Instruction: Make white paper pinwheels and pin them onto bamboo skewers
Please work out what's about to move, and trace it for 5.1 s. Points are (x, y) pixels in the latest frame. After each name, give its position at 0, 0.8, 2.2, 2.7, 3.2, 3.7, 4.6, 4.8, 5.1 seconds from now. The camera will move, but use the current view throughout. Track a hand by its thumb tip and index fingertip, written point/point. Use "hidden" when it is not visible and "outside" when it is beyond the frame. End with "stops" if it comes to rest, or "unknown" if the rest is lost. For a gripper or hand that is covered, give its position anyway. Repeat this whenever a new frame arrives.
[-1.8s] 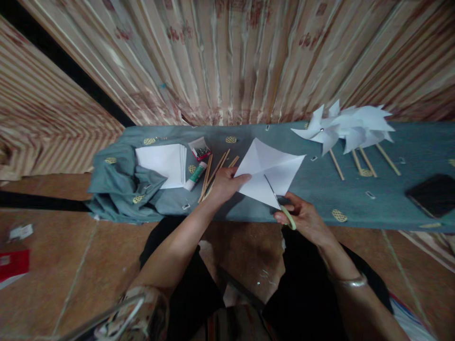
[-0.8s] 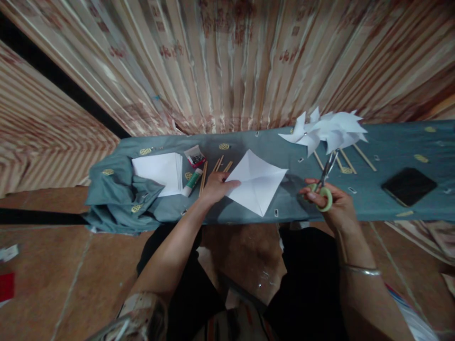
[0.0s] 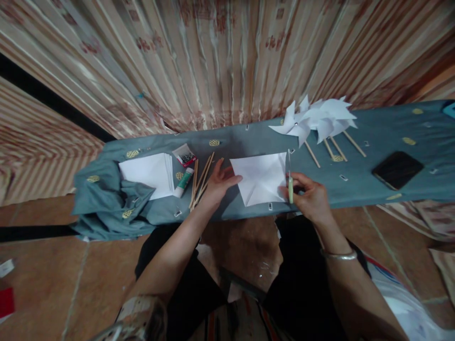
creased white paper square: (260, 177) (252, 165) (220, 141) (234, 149) (235, 150) (234, 149) stops
green-handled scissors: (290, 180) (281, 173) (251, 208) (251, 202) stops
right hand: (279, 187)/(282, 177) (266, 182)/(271, 175) (244, 219)/(241, 216) (244, 209)/(242, 210) stops

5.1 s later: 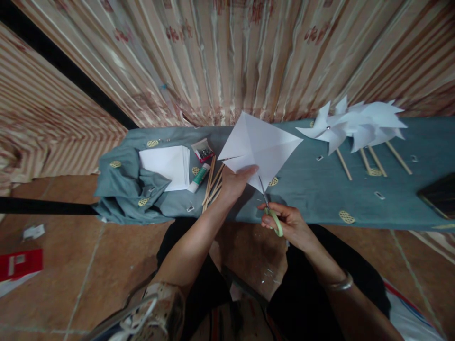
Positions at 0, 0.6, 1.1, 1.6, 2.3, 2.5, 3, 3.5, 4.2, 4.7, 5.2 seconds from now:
creased white paper square: (255, 149) (254, 151) (262, 156) (261, 158) (264, 159) (263, 160) (266, 161) (267, 164) (266, 164) (265, 165) (256, 155)
left hand: (260, 165)/(249, 152) (257, 166)/(249, 158) (262, 172)/(254, 163) (261, 173)/(254, 162) (263, 176)/(255, 169) (264, 176)/(256, 170) (265, 179)/(259, 173) (266, 181)/(258, 175) (266, 182)/(259, 175) (266, 181)/(259, 174) (257, 172)/(248, 164)

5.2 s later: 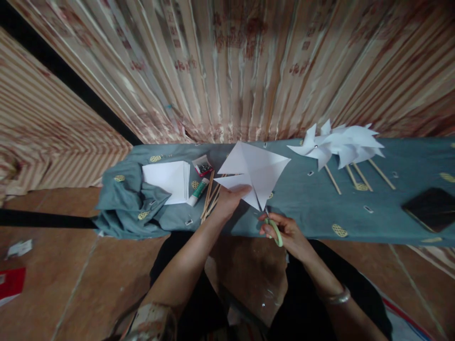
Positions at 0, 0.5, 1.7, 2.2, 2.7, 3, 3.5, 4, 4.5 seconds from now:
creased white paper square: (252, 171) (265, 196) (269, 179) (253, 155) (255, 161) stops
green-handled scissors: (269, 221) (310, 193) (303, 188) (286, 209) (272, 219) (271, 214) stops
left hand: (253, 187)/(245, 179) (256, 209)/(253, 198) (276, 199)/(268, 193) (257, 177)/(251, 173) (256, 181)/(251, 176) (259, 184)/(255, 174) (258, 184)/(255, 178) (258, 183)/(253, 179) (257, 183)/(251, 178)
right hand: (260, 226)/(259, 223) (308, 194)/(294, 196) (285, 186)/(290, 187) (282, 208)/(270, 205) (268, 223)/(257, 218) (267, 219)/(256, 216) (265, 221)/(256, 217) stops

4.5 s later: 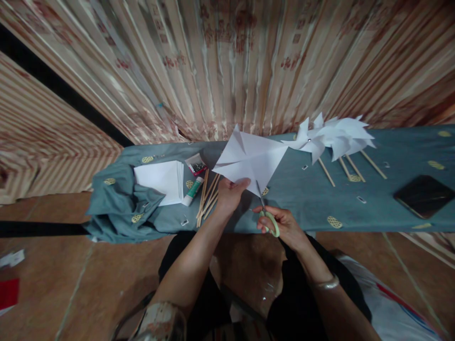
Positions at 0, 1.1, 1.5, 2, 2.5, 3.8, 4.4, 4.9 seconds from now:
creased white paper square: (250, 159) (256, 166) (256, 168) (258, 169) (259, 170) (261, 173) (257, 174) (253, 176)
green-handled scissors: (264, 210) (267, 208) (267, 208) (270, 207) (270, 208) (272, 207) (269, 209) (312, 197)
left hand: (251, 179)/(246, 174) (256, 186)/(252, 182) (257, 187)/(253, 184) (260, 190)/(255, 188) (260, 192)/(255, 190) (262, 194)/(257, 193) (257, 189)/(252, 183) (250, 192)/(247, 184)
right hand: (257, 218)/(254, 216) (258, 217)/(256, 214) (257, 219)/(256, 212) (258, 218)/(259, 215) (258, 217)/(262, 217) (258, 215)/(266, 219) (259, 217)/(261, 217) (294, 203)/(295, 196)

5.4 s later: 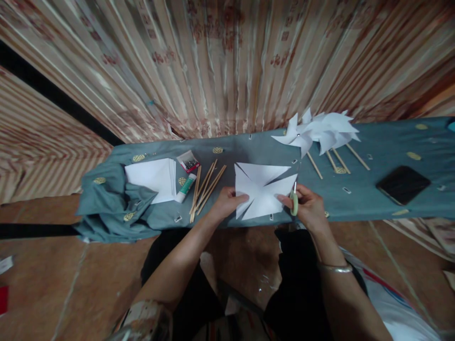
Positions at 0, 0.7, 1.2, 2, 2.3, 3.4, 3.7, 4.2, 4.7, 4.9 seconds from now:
creased white paper square: (262, 189) (261, 183) (238, 167) stops
green-handled scissors: (294, 196) (292, 184) (274, 197) (259, 208) (259, 209) stops
left hand: (252, 197)/(247, 198) (259, 194)/(255, 187) (239, 177)/(231, 166) (238, 174)/(228, 160) stops
right hand: (277, 197)/(284, 191) (274, 187)/(282, 184) (265, 198)/(261, 196) (251, 216)/(248, 216) (252, 217)/(248, 215) (253, 218)/(248, 217) (253, 218)/(248, 217) (252, 219)/(248, 218) stops

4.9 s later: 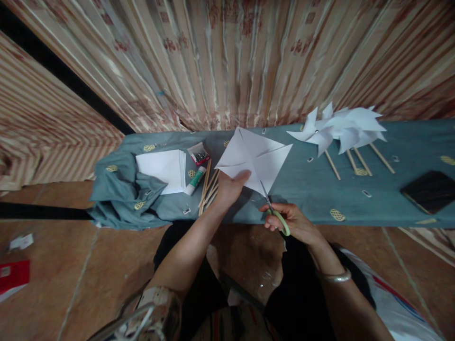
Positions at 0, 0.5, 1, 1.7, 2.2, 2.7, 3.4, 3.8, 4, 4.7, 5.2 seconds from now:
creased white paper square: (252, 159) (252, 161) (253, 163) (256, 166) (258, 168) (260, 171) (259, 171) (257, 170) (252, 170) (256, 178) (256, 178)
green-handled scissors: (273, 209) (272, 208) (273, 207) (274, 206) (274, 205) (275, 205) (275, 205) (276, 208) (298, 207) (309, 184) (308, 183)
left hand: (249, 170)/(242, 152) (250, 172)/(242, 155) (250, 174)/(244, 159) (255, 177)/(248, 163) (257, 181)/(251, 169) (258, 182)/(253, 175) (258, 182)/(253, 174) (255, 181)/(247, 167) (252, 181)/(244, 167) (241, 185)/(225, 160) (248, 202)/(251, 185)
right hand: (263, 219)/(259, 213) (263, 218)/(260, 213) (263, 217)/(260, 213) (263, 216)/(262, 212) (263, 215)/(262, 211) (264, 212)/(263, 212) (263, 212)/(265, 214) (266, 222)/(266, 215) (288, 217)/(291, 211) (305, 196)/(311, 186) (310, 184)/(313, 186)

